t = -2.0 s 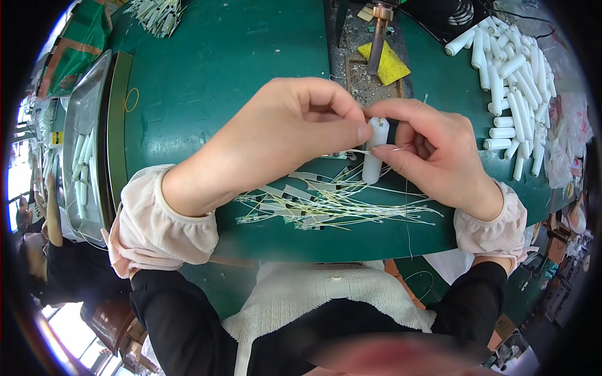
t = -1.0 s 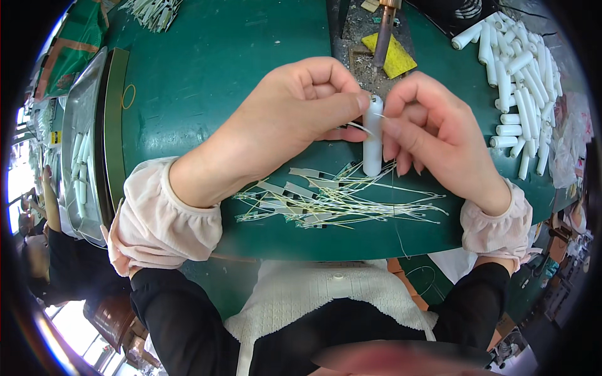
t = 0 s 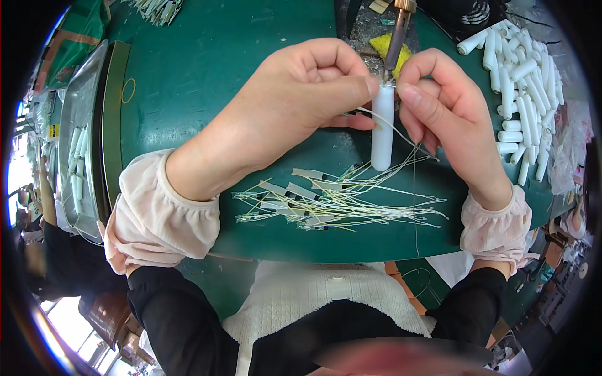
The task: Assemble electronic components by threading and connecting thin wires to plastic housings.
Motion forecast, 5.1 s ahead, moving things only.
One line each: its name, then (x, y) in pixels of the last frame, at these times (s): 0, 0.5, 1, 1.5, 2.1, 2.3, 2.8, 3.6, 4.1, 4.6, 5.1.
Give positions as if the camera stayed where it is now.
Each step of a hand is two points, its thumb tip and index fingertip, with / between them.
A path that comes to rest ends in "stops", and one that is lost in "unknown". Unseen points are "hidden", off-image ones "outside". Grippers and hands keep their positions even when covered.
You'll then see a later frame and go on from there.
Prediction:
white cylindrical plastic housing: (383, 128) (381, 135) (382, 125) (382, 131) (383, 125) (382, 127) (384, 148) (381, 146) (380, 140) (383, 144) (385, 147)
small circuit board with thin wires: (354, 111) (354, 121) (351, 111) (351, 117) (351, 109) (351, 113) (375, 148) hidden hidden (379, 122) (362, 147)
thin silver solder wire: (416, 169) (417, 171) (414, 170) (414, 173) (411, 170) (410, 169) (414, 179) (412, 182) (412, 178) (417, 178) (418, 181)
left hand: (379, 82)/(372, 87) (376, 94)/(374, 98) (375, 77)/(370, 87) (380, 88)/(374, 92) (377, 81)/(373, 86) (380, 85)/(374, 90) (375, 124)/(373, 122) (367, 136)/(372, 127) (327, 148)/(357, 134) (351, 121)/(360, 108) (381, 127)/(375, 123)

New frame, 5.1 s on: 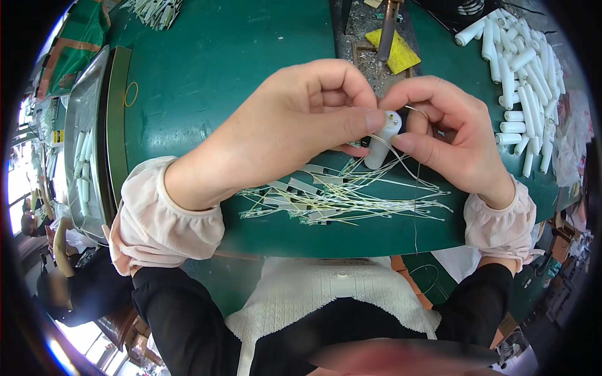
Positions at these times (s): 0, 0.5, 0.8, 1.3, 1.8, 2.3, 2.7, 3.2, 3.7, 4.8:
white cylindrical plastic housing: (382, 140) (377, 132) (376, 125) (376, 118) (378, 120) (382, 159) (200, 250) hidden hidden hidden
white cylindrical plastic housing: (470, 31) (470, 31) (470, 31) (470, 31) (470, 31) (470, 31) (470, 31) (460, 31) (453, 83) (374, 147)
small circuit board with thin wires: (358, 141) (352, 125) (351, 116) (350, 105) (352, 106) (357, 149) (196, 266) hidden hidden hidden
thin silver solder wire: (418, 174) (411, 170) (417, 163) (412, 159) (411, 161) (425, 173) (452, 175) (478, 211) (480, 167) (417, 191)
left hand: (376, 120)/(370, 117) (370, 93)/(363, 100) (365, 79)/(364, 88) (368, 69)/(365, 76) (370, 71)/(368, 77) (374, 100)/(367, 110) (141, 264)/(141, 232) (166, 242)/(158, 225) (346, 135)/(341, 126) (368, 136)/(368, 126)
right hand: (400, 146)/(389, 107) (409, 103)/(409, 93) (417, 86)/(416, 85) (405, 78)/(405, 73) (408, 78)/(407, 72) (403, 111)/(405, 109) (433, 106)/(423, 86) (469, 38)/(468, 23) (470, 98)/(474, 90) (393, 153)/(403, 122)

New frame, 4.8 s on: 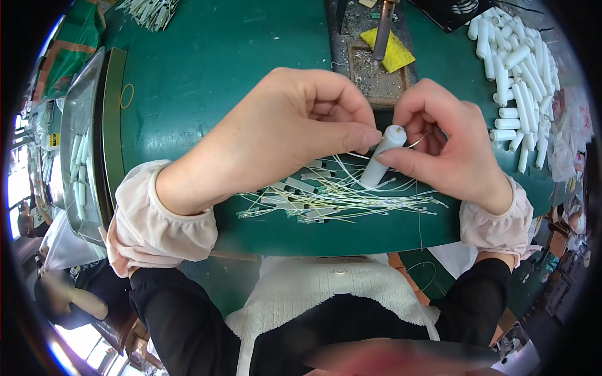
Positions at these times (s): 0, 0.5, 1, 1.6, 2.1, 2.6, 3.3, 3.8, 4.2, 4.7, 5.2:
white cylindrical plastic housing: (383, 156) (386, 157) (376, 153) (355, 141) (353, 130) (356, 122) (354, 126) (359, 124) (357, 129) (360, 130) (365, 131)
small circuit board with thin wires: (337, 157) (342, 169) (339, 161) (340, 135) (338, 114) (342, 106) (344, 113) (343, 108) (345, 115) (331, 130) (326, 127)
thin silver solder wire: (418, 196) (421, 210) (415, 198) (407, 186) (409, 166) (406, 154) (402, 159) (398, 160) (404, 159) (405, 178) (405, 175)
left hand: (369, 141)/(367, 131) (382, 141)/(379, 136) (376, 119)/(372, 118) (366, 102)/(362, 105) (355, 82)/(347, 87) (358, 69)/(354, 74) (362, 74)/(356, 79) (363, 69)/(358, 74) (364, 80)/(359, 82) (370, 133)/(364, 119) (366, 130)/(364, 115)
right hand: (392, 157)/(402, 126) (365, 154)/(400, 124) (356, 148)/(388, 109) (374, 132)/(377, 95) (408, 94)/(403, 85) (416, 68)/(409, 70) (422, 70)/(410, 74) (414, 70)/(402, 74) (404, 91)/(403, 76) (388, 149)/(387, 110) (386, 147)/(385, 108)

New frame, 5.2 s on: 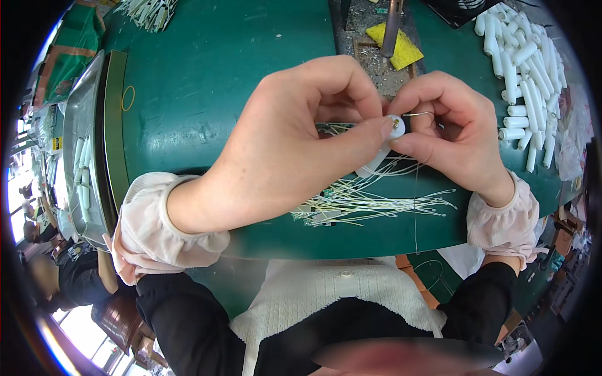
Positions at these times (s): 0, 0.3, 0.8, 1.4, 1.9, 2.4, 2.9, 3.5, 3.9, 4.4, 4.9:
white cylindrical plastic housing: (381, 148) (378, 144) (384, 146) (384, 141) (378, 123) (381, 120) (383, 124) (305, 146) (158, 256) hidden hidden
white cylindrical plastic housing: (509, 77) (509, 77) (509, 77) (509, 77) (509, 77) (509, 77) (509, 77) (507, 86) (506, 89) (492, 61) (404, 119)
small circuit board with thin wires: (335, 129) (360, 159) (356, 146) (360, 143) (352, 113) (356, 108) (358, 111) (220, 163) (159, 272) hidden hidden
thin silver solder wire: (416, 179) (416, 177) (418, 179) (419, 175) (417, 160) (417, 160) (419, 161) (460, 155) (495, 178) (476, 179) (432, 181)
left hand: (376, 133)/(375, 117) (326, 138)/(353, 117) (360, 131)/(368, 111) (378, 111)/(378, 112) (379, 82)/(373, 84) (370, 71)/(371, 75) (380, 77)/(383, 80) (184, 143)/(205, 114) (143, 258)/(137, 259) (269, 172)/(271, 156) (313, 146)/(313, 142)
right hand: (396, 149)/(395, 108) (396, 145)/(394, 102) (407, 146)/(391, 106) (409, 134)/(390, 95) (420, 74)/(415, 70) (420, 69)/(413, 65) (425, 68)/(417, 62) (475, 84)/(467, 86) (508, 78)/(507, 76) (498, 71)/(512, 78) (421, 108)/(424, 94)

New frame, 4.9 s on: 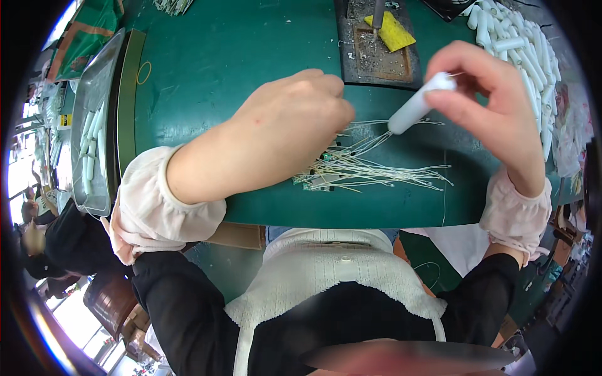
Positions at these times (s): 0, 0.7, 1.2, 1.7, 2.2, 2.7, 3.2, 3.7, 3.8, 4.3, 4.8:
white cylindrical plastic housing: (420, 103) (400, 117) (390, 122) (393, 120) (391, 112) (384, 83) (386, 72) (386, 82) (387, 82) (388, 79) (393, 93)
small circuit board with thin wires: hidden (353, 121) (353, 124) (352, 126) (340, 118) (336, 79) (335, 67) (337, 71) (336, 73) (338, 67) (345, 88)
thin silver solder wire: (446, 164) (423, 161) (416, 165) (418, 167) (417, 159) (419, 135) (424, 132) (425, 135) (426, 135) (424, 134) (429, 142)
left hand: (326, 125)/(327, 121) (379, 106)/(378, 100) (390, 112)/(385, 108) (391, 102)/(384, 106) (382, 91)/(380, 94) (369, 50)/(375, 53) (366, 33)/(373, 35) (369, 36)/(377, 40) (371, 37)/(379, 43) (372, 31)/(381, 37) (376, 53)/(380, 59)
right hand: (437, 92)/(440, 80) (411, 128)/(408, 98) (405, 135)/(402, 99) (405, 137)/(402, 99) (408, 129)/(403, 90) (428, 60)/(421, 53) (419, 50)/(425, 44) (415, 46)/(423, 44) (416, 45)/(423, 44) (418, 42)/(426, 42) (414, 92)/(409, 57)

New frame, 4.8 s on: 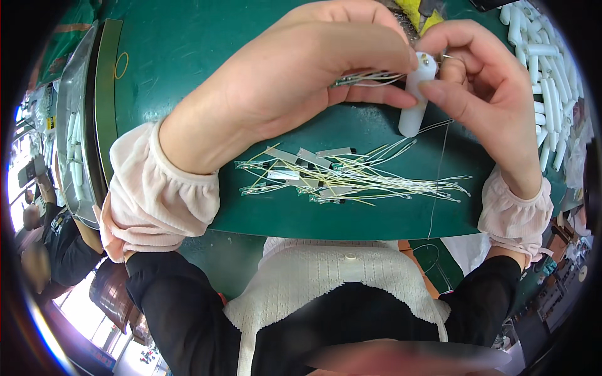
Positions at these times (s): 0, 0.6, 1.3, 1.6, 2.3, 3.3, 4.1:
white cylindrical plastic housing: (417, 94) (417, 101) (413, 99) (417, 101) (419, 105) (419, 115) (428, 147)
small circuit board with thin wires: (356, 80) (365, 96) (385, 87) (393, 84) (410, 73) (403, 72) (419, 116)
thin silver solder wire: (444, 141) (445, 147) (442, 145) (447, 143) (448, 148) (449, 183) (442, 180)
left hand: (395, 41)/(399, 47) (389, 66)/(387, 71) (367, 82)/(382, 55) (382, 83)/(401, 66) (396, 88)/(405, 66) (348, 108)/(414, 84) (372, 95)/(410, 90)
right hand: (431, 85)/(427, 44) (423, 101)/(424, 59) (422, 99)/(422, 53) (433, 98)/(429, 56) (439, 106)/(431, 64) (431, 120)/(445, 90) (441, 140)/(439, 100)

